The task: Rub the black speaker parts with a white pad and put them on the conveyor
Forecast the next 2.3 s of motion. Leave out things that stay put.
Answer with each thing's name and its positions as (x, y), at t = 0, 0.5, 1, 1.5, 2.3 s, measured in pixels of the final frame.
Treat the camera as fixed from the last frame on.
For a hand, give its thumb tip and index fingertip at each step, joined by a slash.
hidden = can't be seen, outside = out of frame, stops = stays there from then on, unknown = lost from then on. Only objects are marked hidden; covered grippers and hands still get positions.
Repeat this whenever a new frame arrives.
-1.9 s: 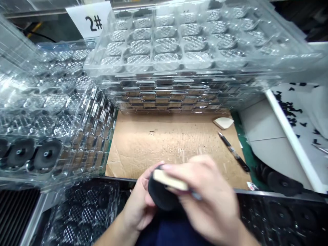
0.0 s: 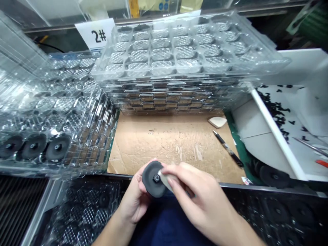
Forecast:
black oval speaker part: (155, 179) (154, 176) (149, 175) (128, 171) (118, 172)
white wedge-shaped pad: (166, 180) (186, 178) (136, 184) (151, 155) (148, 154)
left hand: (143, 183)/(155, 162) (143, 184)/(154, 160) (144, 179)/(150, 159) (112, 178)/(130, 152) (133, 183)/(91, 162)
right hand: (171, 181)/(159, 178) (183, 177)/(176, 166) (147, 193)/(129, 184) (149, 156)/(145, 153) (149, 175)/(139, 162)

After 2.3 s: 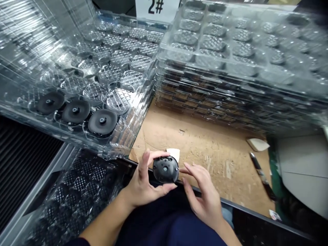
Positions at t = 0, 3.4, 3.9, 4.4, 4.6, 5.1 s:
black oval speaker part: hidden hidden hidden (200, 217) (194, 197) (158, 141)

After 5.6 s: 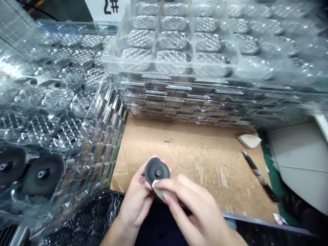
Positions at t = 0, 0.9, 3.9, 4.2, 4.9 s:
black oval speaker part: (157, 173) (187, 199) hidden hidden (184, 207)
white wedge-shaped pad: (160, 191) (190, 238) hidden hidden outside
left hand: (161, 179)/(160, 159) (201, 222)/(194, 189) unknown
right hand: (164, 184)/(151, 178) (225, 234)/(196, 235) outside outside/(185, 236) outside/(189, 233)

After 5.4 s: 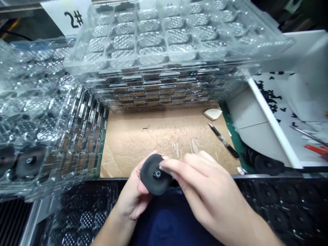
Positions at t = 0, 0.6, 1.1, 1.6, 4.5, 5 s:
black oval speaker part: (156, 174) (156, 179) (166, 195) (168, 208) hidden (151, 160)
white wedge-shaped pad: (163, 166) (180, 179) (180, 183) hidden hidden (176, 152)
left hand: (147, 186)/(156, 155) (143, 182)/(157, 158) (160, 197)/(169, 168) (160, 199)/(170, 169) unknown
right hand: (177, 175)/(160, 173) (184, 176)/(177, 169) (183, 178)/(163, 181) (187, 209)/(158, 204) (167, 166)/(150, 167) (173, 156)/(166, 150)

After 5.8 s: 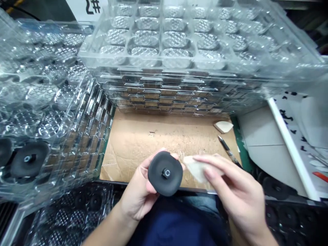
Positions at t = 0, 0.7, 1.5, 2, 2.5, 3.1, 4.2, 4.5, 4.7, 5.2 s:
black oval speaker part: (166, 174) (161, 152) (166, 165) (171, 176) (187, 174) (171, 182) (178, 235) (183, 238) (187, 231) (167, 219)
white wedge-shaped pad: (198, 169) (177, 178) (142, 182) (183, 149) (161, 188) (185, 159) stops
left hand: (161, 186)/(165, 151) (154, 150)/(158, 140) (169, 172)/(169, 169) (164, 184)/(169, 157) (196, 195)/(194, 164) (154, 176)/(176, 159) outside/(164, 164) outside/(167, 168) outside/(170, 172) (160, 213)/(160, 221)
right hand: (204, 169)/(194, 160) (176, 169)/(170, 165) (173, 170)/(153, 171) (187, 157)/(179, 149) (211, 196)/(182, 197) (197, 164)/(190, 158) outside outside outside (206, 171)/(204, 162)

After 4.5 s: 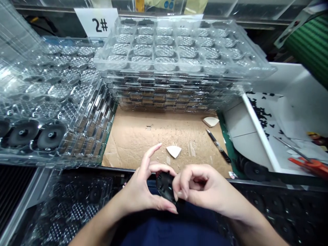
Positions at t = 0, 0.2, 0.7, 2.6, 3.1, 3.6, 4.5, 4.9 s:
black oval speaker part: (167, 187) (171, 183) (157, 183) hidden hidden hidden hidden hidden
black oval speaker part: hidden hidden hidden outside hidden outside (154, 156) (164, 144)
white wedge-shaped pad: (174, 151) (174, 151) (174, 151) (174, 151) (174, 151) (178, 151) (186, 152) (155, 152)
left hand: (175, 212)/(158, 144) (176, 208)/(160, 146) (151, 176)/(152, 188) unknown
right hand: (177, 193)/(183, 199) (181, 190)/(185, 191) (193, 154)/(192, 149) outside unknown

